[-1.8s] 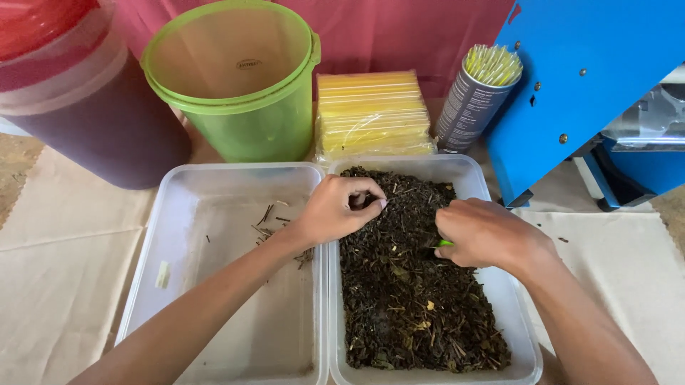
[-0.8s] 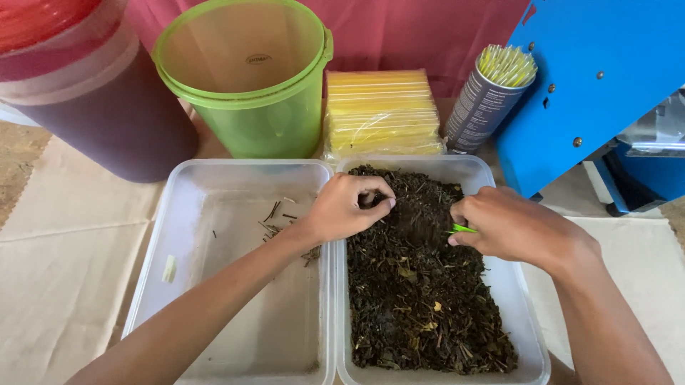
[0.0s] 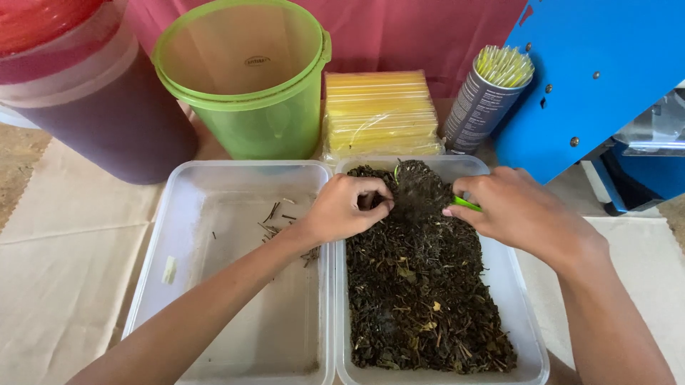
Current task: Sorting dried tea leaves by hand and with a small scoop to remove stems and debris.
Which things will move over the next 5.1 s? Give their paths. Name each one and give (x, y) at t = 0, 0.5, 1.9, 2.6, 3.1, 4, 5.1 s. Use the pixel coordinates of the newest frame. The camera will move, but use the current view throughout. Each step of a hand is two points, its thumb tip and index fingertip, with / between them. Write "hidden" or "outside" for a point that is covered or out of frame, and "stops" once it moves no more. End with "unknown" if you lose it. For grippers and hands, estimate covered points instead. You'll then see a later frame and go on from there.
small green plastic scoop: (441, 195) (434, 186) (431, 184) stops
right hand: (447, 215)/(464, 209) (447, 202)/(467, 203) (446, 199)/(465, 199) (444, 199)/(465, 201) (445, 199)/(462, 195) (448, 198)/(458, 188) (447, 196)/(456, 187)

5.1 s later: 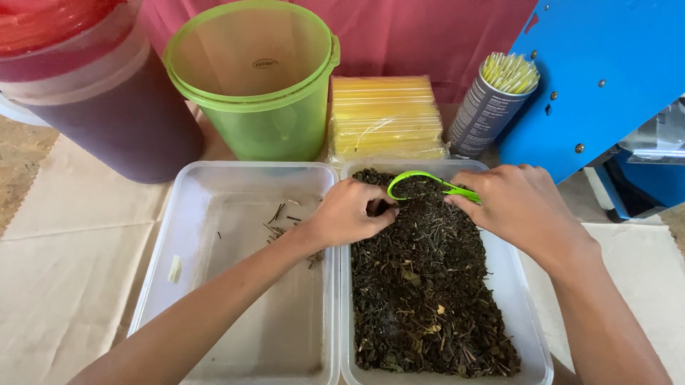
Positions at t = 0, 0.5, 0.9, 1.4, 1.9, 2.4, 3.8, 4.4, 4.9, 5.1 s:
small green plastic scoop: (435, 185) (434, 183) (434, 182) (434, 184) (443, 180) (468, 173) (470, 200) (467, 211) (462, 220) (461, 220)
right hand: (453, 200)/(461, 191) (452, 199)/(465, 195) (453, 199)/(464, 190) (452, 198)/(462, 187) (460, 191)/(471, 177) (482, 173)/(491, 169) (483, 193)/(514, 213) (471, 207)/(479, 226) (450, 221)/(485, 238) (450, 224)/(469, 242)

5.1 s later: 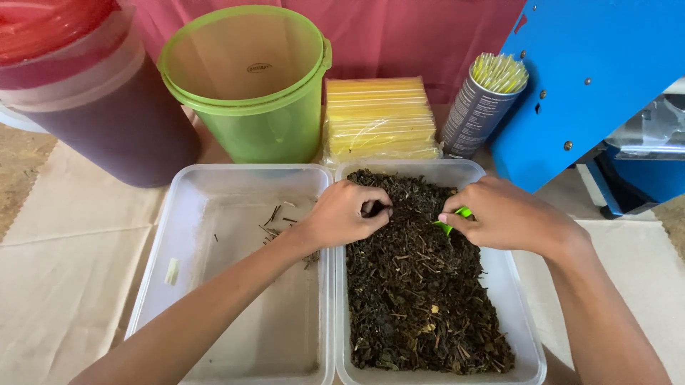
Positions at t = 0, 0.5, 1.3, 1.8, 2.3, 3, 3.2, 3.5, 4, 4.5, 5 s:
small green plastic scoop: (454, 219) (458, 229) (434, 227) (443, 199) (445, 186) (462, 202) (458, 205) (457, 205) (457, 202) (462, 193) (462, 193)
left hand: (387, 211)/(391, 211) (389, 211)/(393, 213) (389, 204)/(393, 203) (382, 204)/(388, 198) (387, 202)/(386, 198) (393, 202)/(393, 194) (392, 199)/(393, 193) (391, 193)/(396, 187) (386, 188)/(395, 177) (394, 209)/(401, 169) (393, 198)/(401, 189)
right hand: (443, 223)/(462, 241) (464, 230)/(458, 237) (434, 224)/(443, 238) (448, 195)/(457, 210) (453, 181)/(456, 188) (467, 192)/(468, 187) (464, 196)/(464, 194) (451, 190)/(456, 174) (435, 181)/(434, 170) (410, 202)/(393, 188) (405, 203)/(402, 201)

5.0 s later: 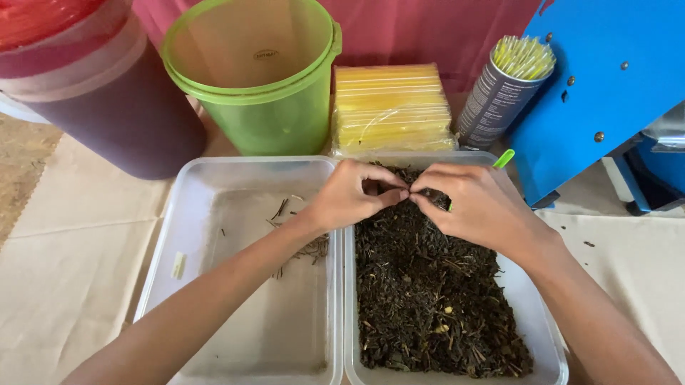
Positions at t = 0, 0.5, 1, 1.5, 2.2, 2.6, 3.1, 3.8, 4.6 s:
small green plastic scoop: (478, 186) (478, 186) (478, 186) (478, 186) (478, 186) (478, 186) (478, 186) (474, 193) (487, 213)
left hand: (405, 190)/(413, 181) (373, 202)/(376, 198) (314, 228)/(305, 234) (333, 217)/(329, 214) (415, 162)/(393, 186) (418, 181)/(410, 186) (398, 159)/(375, 190) (406, 181)/(411, 160) (415, 238)/(430, 223)
right hand: (418, 196)/(414, 193) (387, 204)/(383, 196) (327, 226)/(325, 219) (346, 212)/(340, 206) (417, 180)/(412, 155) (422, 184)/(416, 174) (426, 171)/(417, 164) (474, 191)/(476, 166) (532, 209)/(522, 223)

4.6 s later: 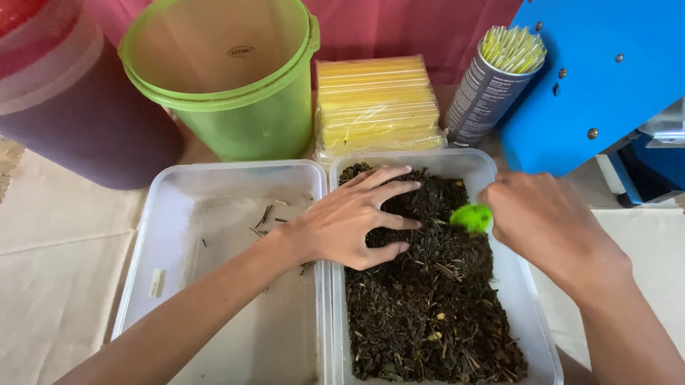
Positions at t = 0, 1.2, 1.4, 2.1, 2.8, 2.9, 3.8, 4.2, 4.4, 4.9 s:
small green plastic scoop: (478, 216) (421, 176) (420, 172) (410, 340) (413, 301) (414, 291) (442, 256) (484, 346) (500, 357) (435, 292)
left hand: (404, 247)/(420, 229) (377, 165)/(392, 149) (377, 164)/(390, 151) (383, 171)/(388, 175) (387, 177)/(387, 179) (386, 176)/(385, 179) (392, 185)/(404, 173) (399, 197)/(409, 178) (397, 195)/(406, 179) (396, 191)/(404, 180)
right hand: (523, 211)/(513, 226) (435, 181)/(428, 174) (438, 182)/(428, 159) (411, 346)/(405, 336) (424, 303)/(433, 312) (426, 295)/(426, 303) (456, 262)/(443, 260) (482, 352)/(485, 345) (498, 361)/(500, 354) (436, 294)/(432, 295)

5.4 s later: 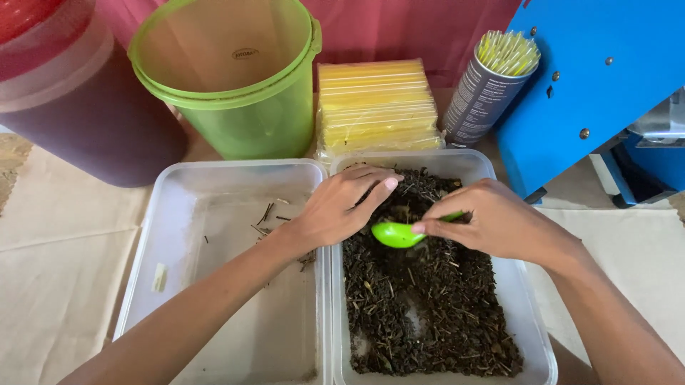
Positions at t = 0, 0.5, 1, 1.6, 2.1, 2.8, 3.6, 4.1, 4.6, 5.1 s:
small green plastic scoop: (417, 229) (438, 189) (441, 169) (462, 155) (477, 178) (455, 185) (451, 172) stops
left hand: (392, 184)/(400, 175) (383, 172)/(394, 165) (383, 174)/(390, 166) (368, 200)/(355, 204) (369, 201)/(358, 205) (379, 211)/(369, 207) (372, 173)/(386, 164) (374, 179)/(381, 174) (378, 182)/(386, 178) (382, 183)/(394, 170)
right hand: (417, 232)/(416, 230) (443, 175)/(441, 188) (438, 189)/(437, 177) (453, 168)/(476, 165) (476, 169)/(501, 170) (454, 174)/(458, 139) (414, 191)/(406, 178) (396, 235)/(390, 212) (411, 207)/(400, 203) (419, 192)/(409, 189)

